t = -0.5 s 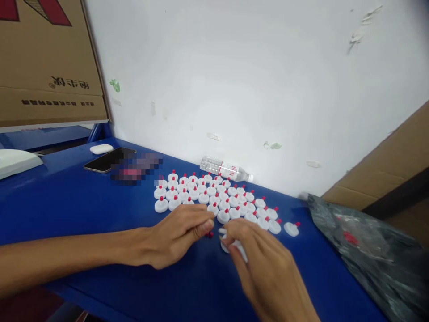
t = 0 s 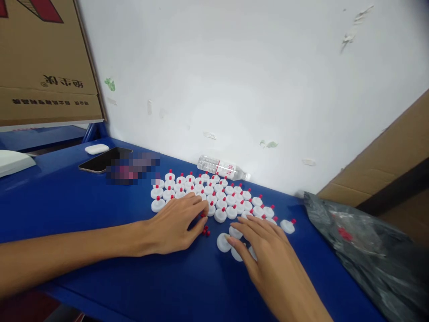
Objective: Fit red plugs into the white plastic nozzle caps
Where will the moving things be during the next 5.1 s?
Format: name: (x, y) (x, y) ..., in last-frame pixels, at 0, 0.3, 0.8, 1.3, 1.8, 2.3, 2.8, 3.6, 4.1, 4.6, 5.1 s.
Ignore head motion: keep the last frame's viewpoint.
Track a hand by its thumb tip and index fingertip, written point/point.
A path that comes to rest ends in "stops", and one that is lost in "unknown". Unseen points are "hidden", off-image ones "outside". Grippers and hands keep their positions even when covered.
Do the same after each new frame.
white plastic nozzle cap: (210, 210) (210, 210) (209, 212) (219, 217) (226, 234) (275, 225) (271, 237) stops
white plastic nozzle cap: hidden hidden hidden hidden hidden hidden hidden hidden (203, 214) (206, 209) (217, 235)
left hand: (204, 220)/(203, 221) (205, 219)/(204, 223) (203, 214)/(215, 207) (211, 219)/(210, 219) (208, 218)/(196, 235) (200, 230)/(201, 230) (205, 222)/(201, 223) (207, 229)/(229, 217) (205, 208)/(216, 207) (207, 204)/(213, 206) (215, 227)/(208, 224)
right hand: (232, 236)/(228, 227) (234, 235)/(229, 227) (234, 235)/(227, 229) (217, 246)/(212, 231) (232, 241)/(216, 245) (270, 224)/(263, 213) (271, 229)/(267, 224) (272, 223)/(268, 218) (268, 226)/(263, 220) (258, 231)/(252, 220) (212, 250)/(199, 240)

